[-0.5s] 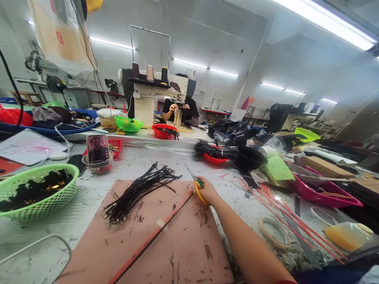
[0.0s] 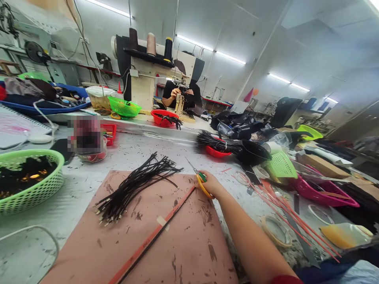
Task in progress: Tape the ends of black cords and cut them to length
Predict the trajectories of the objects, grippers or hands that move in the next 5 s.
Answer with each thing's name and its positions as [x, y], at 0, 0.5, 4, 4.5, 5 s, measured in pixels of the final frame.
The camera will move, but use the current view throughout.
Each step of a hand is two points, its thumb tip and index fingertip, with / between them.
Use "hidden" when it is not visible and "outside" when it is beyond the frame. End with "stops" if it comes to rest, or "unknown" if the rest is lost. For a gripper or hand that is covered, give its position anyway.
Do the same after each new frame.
scissors with yellow and green handles: [201, 179] [202, 183] [259, 225] stops
roll of beige masking tape: [277, 231] [277, 231] hidden outside outside
black cord: [159, 232] [154, 242] hidden [242, 240] [237, 236]

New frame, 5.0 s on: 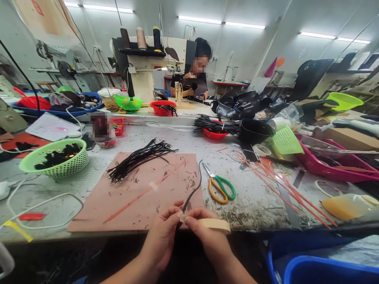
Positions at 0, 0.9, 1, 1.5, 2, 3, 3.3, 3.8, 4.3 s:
roll of beige masking tape: [214, 226] [217, 223] [217, 223] [215, 221] [216, 222] [212, 217] [212, 216] [213, 220] [240, 190]
black cord: [194, 189] [196, 187] [196, 187] [199, 189] [194, 186] [193, 189] [192, 189] [197, 200] [199, 172]
left hand: [183, 211]/[180, 215] [187, 216]/[186, 217] [188, 216]/[186, 219] [188, 212]/[182, 217] [189, 212]/[186, 218] [188, 217]/[186, 222] [189, 216]/[185, 222] [186, 219]/[186, 226] [176, 205]/[173, 212]
right hand: [187, 217]/[187, 222] [187, 213]/[191, 218] [188, 213]/[191, 218] [187, 215]/[185, 211] [188, 212]/[186, 212] [186, 218]/[182, 217] [186, 218]/[186, 219] [185, 216]/[182, 218] [223, 186]/[216, 182]

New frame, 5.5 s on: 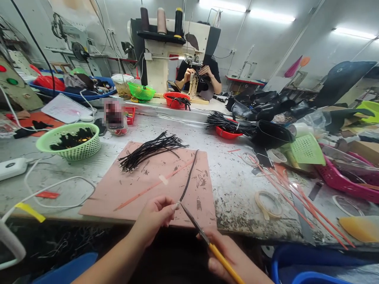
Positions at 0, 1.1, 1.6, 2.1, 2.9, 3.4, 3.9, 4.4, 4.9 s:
scissors with yellow and green handles: [208, 243] [211, 226] [231, 210] [214, 199] [179, 175] [196, 152] [193, 154] [196, 157] [204, 161]
black cord: [190, 175] [186, 175] [129, 186] hidden hidden hidden hidden hidden hidden
black cord: hidden hidden hidden hidden [156, 201] [157, 189] [155, 189] [162, 188] [157, 187]
left hand: [180, 205]/[175, 209] [182, 205]/[173, 207] [151, 155]/[146, 158] [134, 175]/[133, 172] [129, 221]/[133, 219] unknown
right hand: [207, 265]/[196, 242] [208, 232]/[201, 225] [225, 210]/[223, 204] [207, 206]/[210, 191] [182, 182]/[186, 169] [196, 160]/[197, 148] [196, 160]/[197, 152] [195, 164]/[201, 155] [205, 164]/[211, 156]

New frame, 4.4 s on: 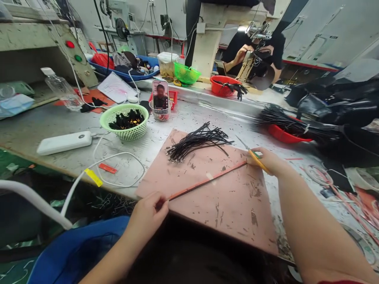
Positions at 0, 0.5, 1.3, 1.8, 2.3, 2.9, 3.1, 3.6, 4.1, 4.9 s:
scissors with yellow and green handles: [255, 156] [265, 162] [305, 200] stops
roll of beige masking tape: [349, 241] [349, 241] [340, 232] [321, 246] [325, 262] [344, 276] [336, 272] [350, 278] [359, 283] [356, 277]
black cord: [207, 181] [208, 181] [270, 184] [299, 210] [291, 207] [287, 201] [287, 204] [283, 200] [293, 212] [324, 230]
left hand: [165, 202]/[166, 208] [169, 205]/[168, 210] [239, 219]/[232, 219] [277, 238]/[265, 239] [273, 239]/[261, 237] [265, 228]/[255, 227] [268, 233]/[260, 232] [266, 236]/[268, 243] [277, 238]/[263, 239] [279, 244]/[266, 247]
right hand: [243, 162]/[249, 152] [256, 165]/[263, 156] [335, 241]/[329, 242] [308, 226]/[302, 227] [275, 231]/[281, 238] [275, 235]/[274, 233] [268, 234]/[267, 232] [276, 240]/[273, 234] [270, 237]/[270, 240] [264, 236]/[263, 238]

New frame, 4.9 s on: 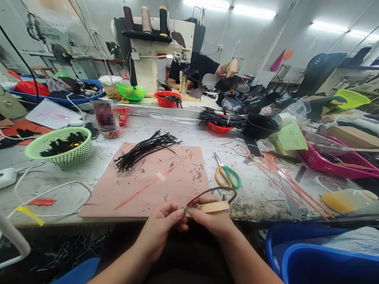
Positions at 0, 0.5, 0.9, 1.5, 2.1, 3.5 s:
scissors with yellow and green handles: [225, 174] [225, 174] [225, 174] [225, 174] [221, 172] [189, 229]
roll of beige masking tape: [214, 207] [212, 205] [212, 210] [257, 180] [265, 189] [265, 189]
black cord: [216, 189] [200, 192] [211, 193] [200, 170] [189, 167] [184, 169]
left hand: [187, 210]/[185, 217] [188, 209]/[188, 221] [186, 209]/[186, 219] [176, 201]/[175, 210] [172, 196]/[171, 204] [156, 199]/[156, 206]
right hand: [186, 209]/[185, 211] [187, 208]/[187, 210] [185, 208]/[187, 213] [237, 180]/[233, 177] [227, 180]/[227, 166] [186, 239]/[180, 230]

